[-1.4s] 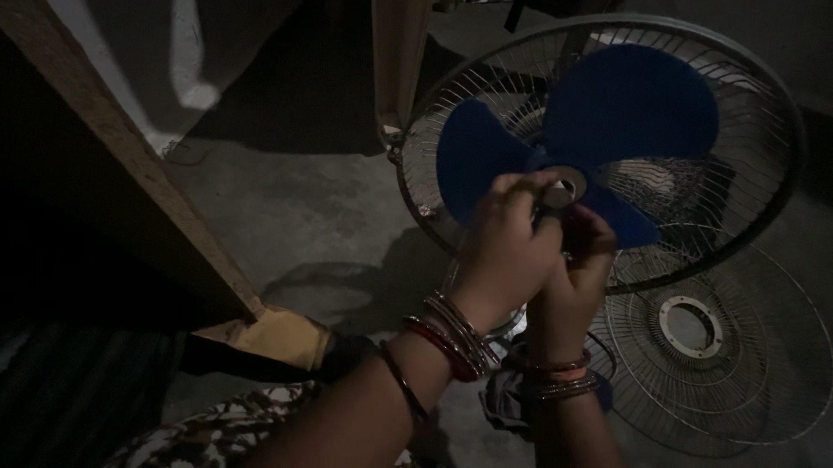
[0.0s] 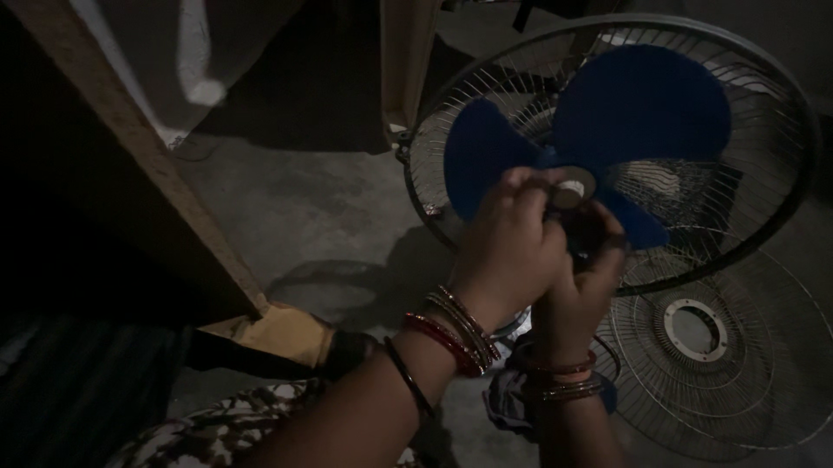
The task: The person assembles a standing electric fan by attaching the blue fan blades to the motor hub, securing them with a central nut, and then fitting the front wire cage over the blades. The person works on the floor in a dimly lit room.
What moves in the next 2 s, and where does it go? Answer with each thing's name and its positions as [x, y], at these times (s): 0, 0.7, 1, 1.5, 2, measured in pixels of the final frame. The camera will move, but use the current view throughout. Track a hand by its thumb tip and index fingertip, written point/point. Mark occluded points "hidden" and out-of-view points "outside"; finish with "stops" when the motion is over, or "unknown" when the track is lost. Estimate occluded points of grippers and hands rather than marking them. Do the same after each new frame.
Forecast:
left hand: [547, 221]/[547, 183] [548, 225]/[546, 184] [553, 222]/[554, 185] [567, 230]/[562, 194] [588, 227]/[561, 193]
right hand: [555, 238]/[591, 198] [559, 238]/[589, 194] [559, 236]/[587, 202] [563, 234]/[588, 202] [584, 217]/[603, 188]

